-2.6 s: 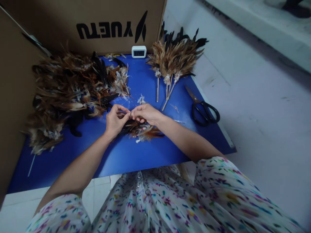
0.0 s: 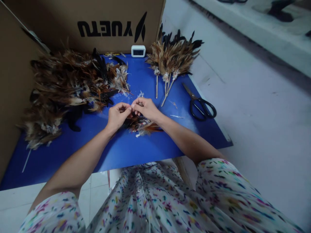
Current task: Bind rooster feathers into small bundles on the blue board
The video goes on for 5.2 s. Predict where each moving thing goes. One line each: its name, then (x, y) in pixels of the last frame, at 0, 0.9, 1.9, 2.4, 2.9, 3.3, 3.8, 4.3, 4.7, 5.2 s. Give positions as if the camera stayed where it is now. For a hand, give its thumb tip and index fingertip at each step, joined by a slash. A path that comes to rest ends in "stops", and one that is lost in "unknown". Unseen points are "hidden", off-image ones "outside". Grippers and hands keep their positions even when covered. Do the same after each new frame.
right hand: (130, 106)/(132, 108) (133, 107)/(132, 106) (134, 104)/(134, 106) (135, 103)/(133, 106) (135, 109)/(134, 107) (136, 110)/(135, 109) (136, 111)/(137, 108) (137, 110)/(132, 107) (132, 112)/(130, 111) (134, 108)/(134, 109)

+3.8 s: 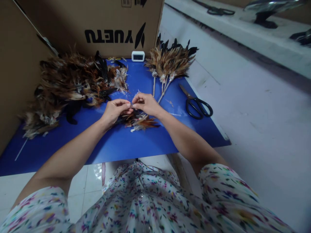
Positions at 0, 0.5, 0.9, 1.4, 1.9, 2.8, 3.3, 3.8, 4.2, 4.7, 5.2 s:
right hand: (133, 107)/(133, 104) (134, 105)/(129, 102) (128, 106)/(126, 105) (130, 102)/(131, 105) (131, 101)/(133, 103) (131, 101)/(133, 103) stops

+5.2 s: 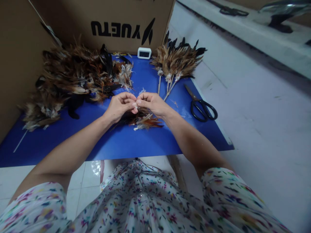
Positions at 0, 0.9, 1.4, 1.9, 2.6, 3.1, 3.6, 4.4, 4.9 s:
small tan feather tuft: (137, 105) (136, 104) (135, 104) (137, 105) (140, 107) (142, 109) (141, 108) (143, 105) (143, 104)
left hand: (140, 105)/(135, 100) (139, 102)/(132, 101) (137, 103)/(130, 101) (139, 102)/(130, 99) (138, 103)/(132, 102) (138, 104)/(131, 101) (138, 102)/(130, 100) (135, 99)/(125, 95) (134, 98)/(124, 94)

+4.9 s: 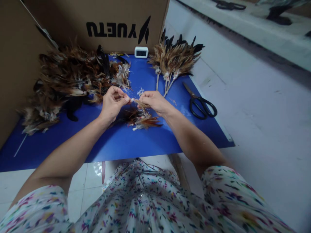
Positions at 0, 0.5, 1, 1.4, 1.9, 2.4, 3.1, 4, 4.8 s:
small tan feather tuft: (141, 104) (142, 105) (132, 86) (127, 82) (136, 92) (136, 95) hidden hidden hidden
bunch of brown and orange feathers: (141, 120) (141, 120) (141, 120) (141, 120) (141, 120) (138, 119) (145, 119) (132, 99) (121, 98)
left hand: (131, 98)/(121, 95) (132, 103)/(135, 98) (130, 94)/(128, 98) (127, 93)/(127, 97) (128, 99)/(127, 102) (129, 100)/(128, 105) (142, 133)/(142, 107) (132, 106)/(125, 100) (122, 98)/(120, 95)
right hand: (138, 101)/(140, 102) (139, 102)/(139, 104) (143, 95)/(143, 95) (145, 94)/(145, 94) (145, 102)/(146, 101) (144, 120)/(142, 122) (156, 110)/(154, 107) (153, 98)/(148, 99) (127, 116)/(122, 110)

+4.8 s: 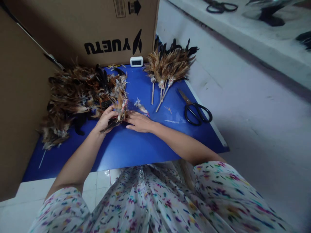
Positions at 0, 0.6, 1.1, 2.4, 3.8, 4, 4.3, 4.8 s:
bunch of brown and orange feathers: (120, 112) (122, 112) (122, 115) (78, 133) (83, 137) stops
black feather bundle: hidden hidden hidden hidden (93, 91) (93, 90) (108, 89) (132, 101)
left hand: (120, 114)/(118, 109) (124, 116)/(120, 109) (129, 116)/(123, 110) (79, 138)/(69, 132) (94, 102)/(92, 103) (96, 99)/(95, 99) (114, 101)/(113, 98) (136, 108)/(131, 105)
right hand: (126, 127)/(122, 121) (125, 111)/(128, 111) (125, 114)/(128, 112) (132, 107)/(130, 106) stops

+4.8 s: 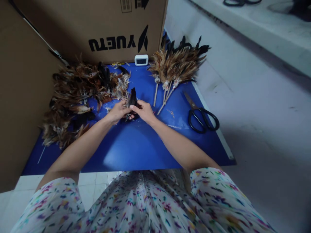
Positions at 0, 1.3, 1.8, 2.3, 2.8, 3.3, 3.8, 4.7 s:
black feather bundle: (133, 102) (145, 98) (143, 100) stops
thin reddish-brown feather: hidden hidden hidden hidden (121, 109) (124, 111) (122, 107) (74, 104)
left hand: (136, 110)/(131, 106) (124, 110)/(120, 106) (125, 110)/(121, 108) (126, 112)/(124, 109) (117, 105)/(117, 104) (123, 110)/(120, 108) (119, 107)/(119, 108) (82, 106)/(73, 107)

